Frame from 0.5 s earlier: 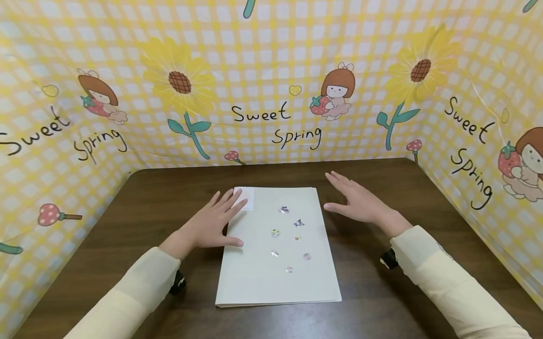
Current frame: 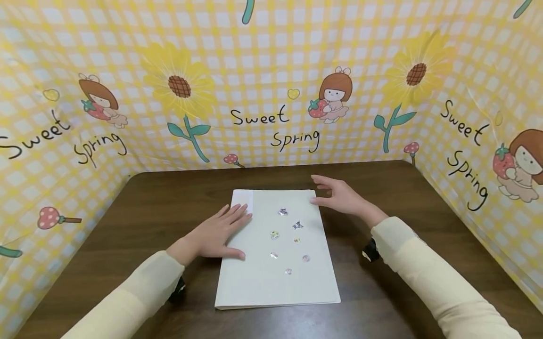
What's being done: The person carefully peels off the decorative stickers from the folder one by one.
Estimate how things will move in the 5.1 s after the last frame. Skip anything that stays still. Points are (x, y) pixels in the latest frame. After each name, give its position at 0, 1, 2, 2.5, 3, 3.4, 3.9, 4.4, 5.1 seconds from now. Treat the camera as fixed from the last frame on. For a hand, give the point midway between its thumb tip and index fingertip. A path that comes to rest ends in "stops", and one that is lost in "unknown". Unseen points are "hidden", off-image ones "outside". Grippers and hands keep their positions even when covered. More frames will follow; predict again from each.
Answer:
purple and white cartoon sticker: (283, 213) (283, 213) (283, 212) (283, 213) (283, 213) (283, 213) (283, 213) (284, 210) (296, 202)
right hand: (301, 188) (274, 209) (273, 213) (274, 214) (273, 214) (274, 214) (274, 214) (275, 210) (285, 203)

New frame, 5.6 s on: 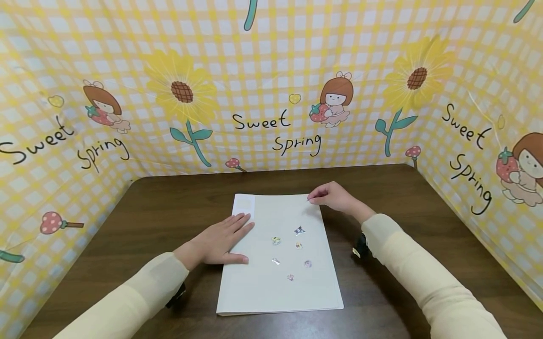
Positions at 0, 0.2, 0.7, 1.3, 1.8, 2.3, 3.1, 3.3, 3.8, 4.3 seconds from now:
purple and white cartoon sticker: (310, 200) (316, 197) (329, 194) (335, 193) (335, 193) (335, 194) (334, 194) (335, 195) (334, 195) hidden
right hand: (300, 199) (306, 197) (321, 193) (328, 191) (326, 192) (326, 194) (326, 194) (327, 193) (326, 192) (311, 199)

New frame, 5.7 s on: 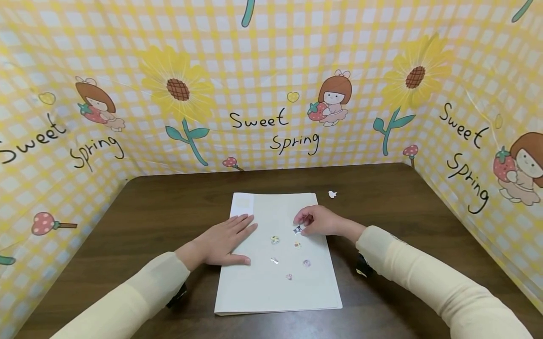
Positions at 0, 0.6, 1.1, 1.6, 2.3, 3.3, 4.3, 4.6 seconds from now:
dark-eared cartoon sticker: (298, 229) (298, 229) (298, 229) (299, 229) (302, 222) (327, 196) (346, 191) (346, 192)
right hand: (289, 229) (290, 231) (291, 230) (290, 229) (293, 221) (318, 196) (337, 189) (337, 191)

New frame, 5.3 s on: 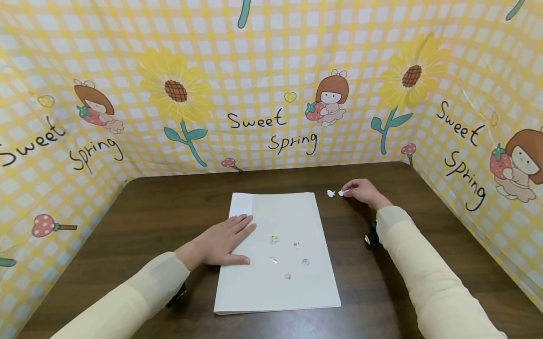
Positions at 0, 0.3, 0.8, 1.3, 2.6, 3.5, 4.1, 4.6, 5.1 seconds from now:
right hand: (333, 192) (333, 193) (333, 193) (334, 191) (315, 203) (289, 230) (287, 243) stops

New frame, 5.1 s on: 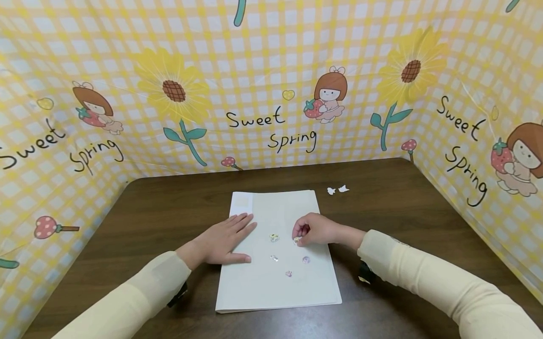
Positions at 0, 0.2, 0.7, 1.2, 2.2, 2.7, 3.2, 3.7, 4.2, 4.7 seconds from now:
small yellow and red sticker: (297, 239) (297, 239) (297, 237) (298, 233) (312, 206) (329, 194) (349, 185) (354, 186) stops
right hand: (287, 241) (287, 241) (288, 239) (288, 232) (304, 207) (320, 194) (340, 185) (344, 185) stops

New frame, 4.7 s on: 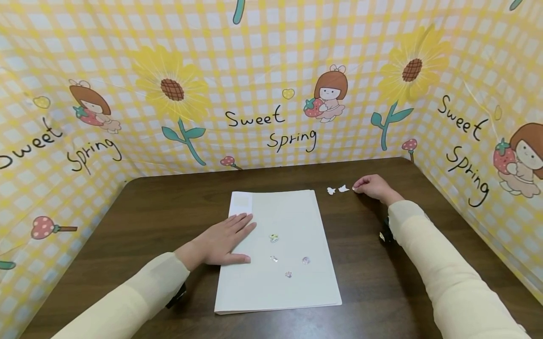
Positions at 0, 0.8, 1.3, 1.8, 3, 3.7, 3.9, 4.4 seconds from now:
right hand: (344, 189) (344, 189) (344, 188) (338, 191) (298, 243) (296, 260) stops

